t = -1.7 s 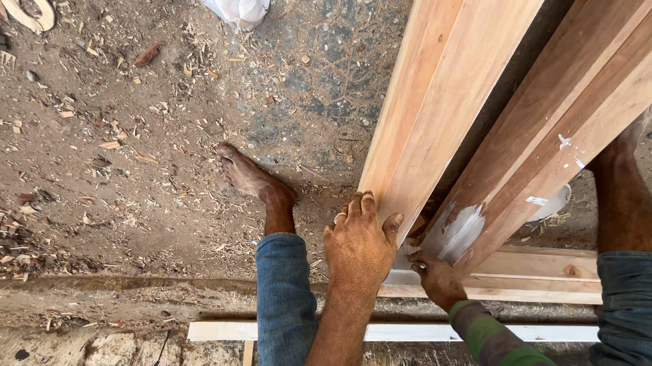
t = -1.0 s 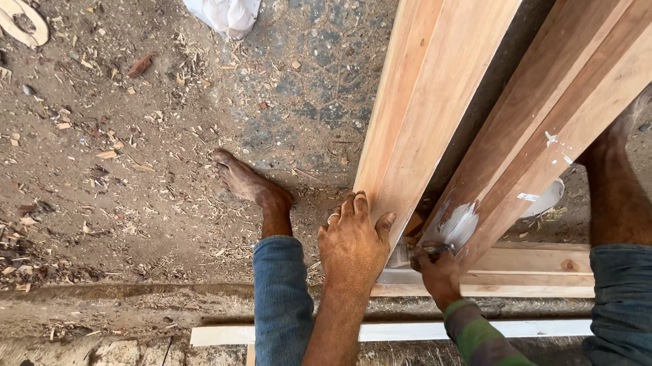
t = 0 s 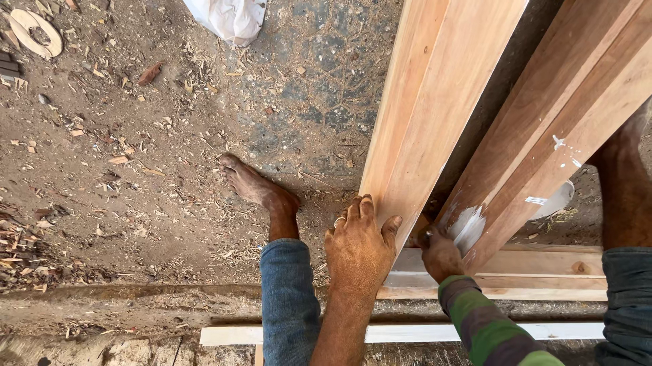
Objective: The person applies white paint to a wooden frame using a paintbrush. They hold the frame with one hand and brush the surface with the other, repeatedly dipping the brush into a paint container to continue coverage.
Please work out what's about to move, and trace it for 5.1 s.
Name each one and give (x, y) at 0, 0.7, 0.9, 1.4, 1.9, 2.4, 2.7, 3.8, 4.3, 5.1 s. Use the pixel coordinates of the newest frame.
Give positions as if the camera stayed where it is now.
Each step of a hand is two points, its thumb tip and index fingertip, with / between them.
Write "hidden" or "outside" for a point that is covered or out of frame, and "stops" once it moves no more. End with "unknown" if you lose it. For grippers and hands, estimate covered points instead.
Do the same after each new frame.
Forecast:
paintbrush: (428, 235) (439, 240) (429, 226) (434, 259) (595, 244) (571, 231) (587, 213) (528, 172) (492, 214) (554, 79)
left hand: (397, 222)/(364, 205) (398, 222)/(366, 204) (400, 220)/(366, 203) (409, 222)/(388, 167) (378, 220)/(381, 177) (383, 225)/(372, 175) (380, 224)/(373, 176) (408, 216)/(384, 176) (404, 213)/(371, 186) (409, 215)/(375, 186)
right hand: (420, 245)/(423, 239) (422, 248)/(426, 244) (435, 235)/(439, 220) (449, 257)/(439, 247) (585, 238)/(586, 229) (573, 233)/(569, 224) (596, 213)/(582, 213) (517, 181)/(529, 169) (511, 228)/(490, 213) (568, 106)/(566, 86)

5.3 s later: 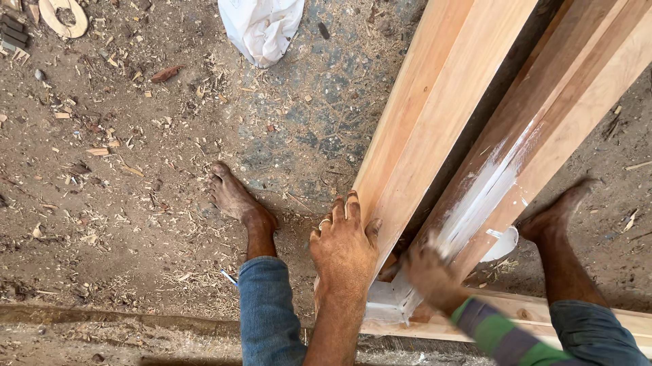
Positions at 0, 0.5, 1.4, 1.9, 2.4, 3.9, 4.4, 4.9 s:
paintbrush: (428, 249) (450, 181) (400, 254) (455, 185) (433, 203) (444, 288) (401, 285) (500, 187)
right hand: (433, 268)/(413, 248) (442, 195)/(446, 182) (394, 255)/(402, 248) (455, 209)/(449, 192) (426, 211)/(439, 218) (456, 308)/(438, 283) (398, 290)/(399, 277) (484, 190)/(498, 182)

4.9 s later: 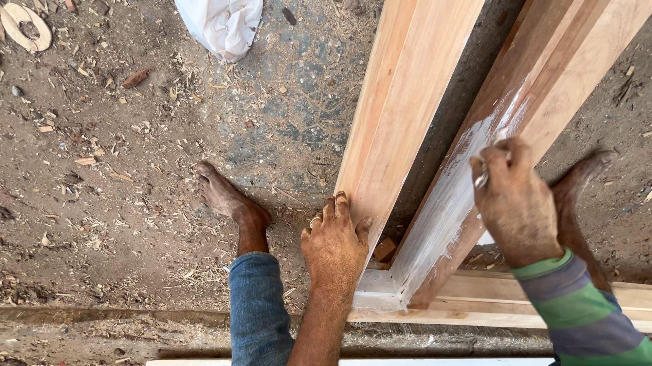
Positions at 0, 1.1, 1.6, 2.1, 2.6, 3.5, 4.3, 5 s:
paintbrush: (489, 168) (400, 291) (424, 329) (389, 273) (415, 254) (515, 254) (514, 236) (529, 101)
left hand: (367, 221)/(336, 197) (366, 219)/(336, 196) (368, 219)/(336, 196) (368, 217)/(335, 193) (364, 218)/(338, 193) (337, 236)/(315, 218) (335, 226)/(320, 210) (342, 222)/(331, 204)
right hand: (472, 172)/(487, 163) (516, 162)/(512, 149) (465, 204)/(458, 195) (392, 287)/(384, 280) (418, 269)/(404, 255) (547, 177)/(608, 163) (526, 232)/(510, 234) (527, 111)/(530, 113)

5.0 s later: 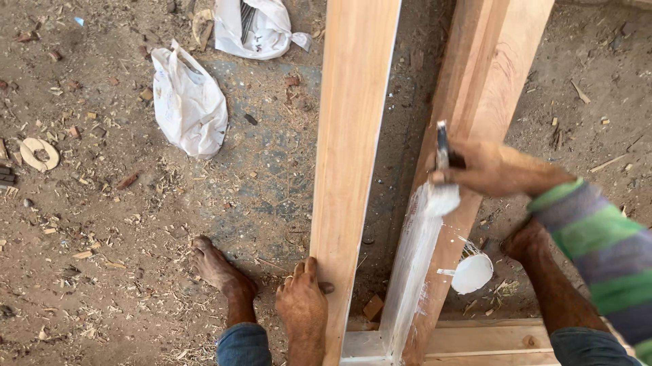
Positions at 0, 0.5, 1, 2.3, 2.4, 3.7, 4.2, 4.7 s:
paintbrush: (442, 168) (447, 47) (405, 287) (481, 29) (495, 1) (458, 4) (478, 35) (404, 272)
left hand: (317, 279)/(308, 264) (325, 283)/(313, 265) (324, 280)/(314, 258) (328, 283)/(314, 260) (330, 284)/(312, 257) (333, 288)/(315, 261) (332, 286)/(314, 261) (324, 283)/(309, 261)
right hand: (439, 177)/(448, 175) (483, 61)/(453, 45) (417, 289)/(405, 282) (486, 67)/(501, 63) (507, 81)/(525, 76) (461, 36)/(476, 31) (442, 114)/(460, 103) (400, 271)/(394, 245)

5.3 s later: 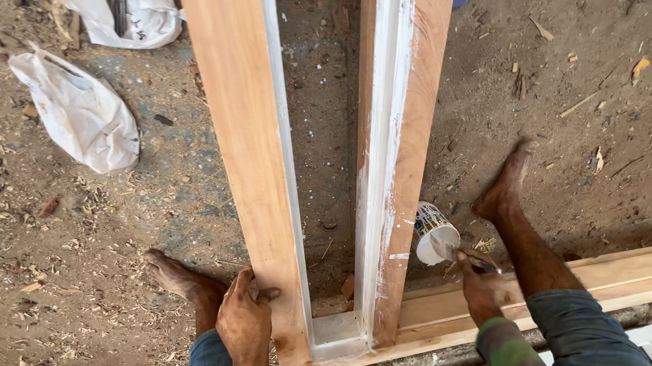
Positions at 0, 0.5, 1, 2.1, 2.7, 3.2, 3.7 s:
paintbrush: (465, 257) (460, 261) (499, 223) (344, 209) (354, 69) outside (350, 223)
left hand: (274, 289)/(254, 273) (278, 288)/(253, 275) (270, 289)/(260, 269) (294, 274)/(277, 256) stops
right hand: (467, 181)/(520, 154) (471, 177)/(520, 152) (489, 213)/(479, 199) (352, 219)/(360, 209) (393, 87)/(371, 71) (350, 4)/(367, 6) (361, 220)/(367, 212)

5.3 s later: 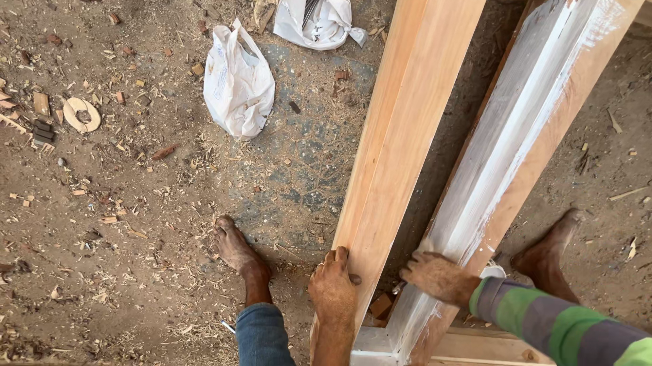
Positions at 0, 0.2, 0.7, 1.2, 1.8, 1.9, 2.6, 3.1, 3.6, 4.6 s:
paintbrush: (416, 260) (423, 221) (416, 258) (483, 103) (479, 229) (511, 220) (425, 300) (601, 20) outside (545, 19)
right hand: (427, 233)/(413, 240) (419, 217)/(427, 229) (417, 272)/(411, 266) (483, 124)/(493, 117) (479, 242)/(478, 237) (510, 228)/(513, 221) (421, 318)/(412, 299) (573, 66)/(584, 59) outside (541, 32)/(552, 15)

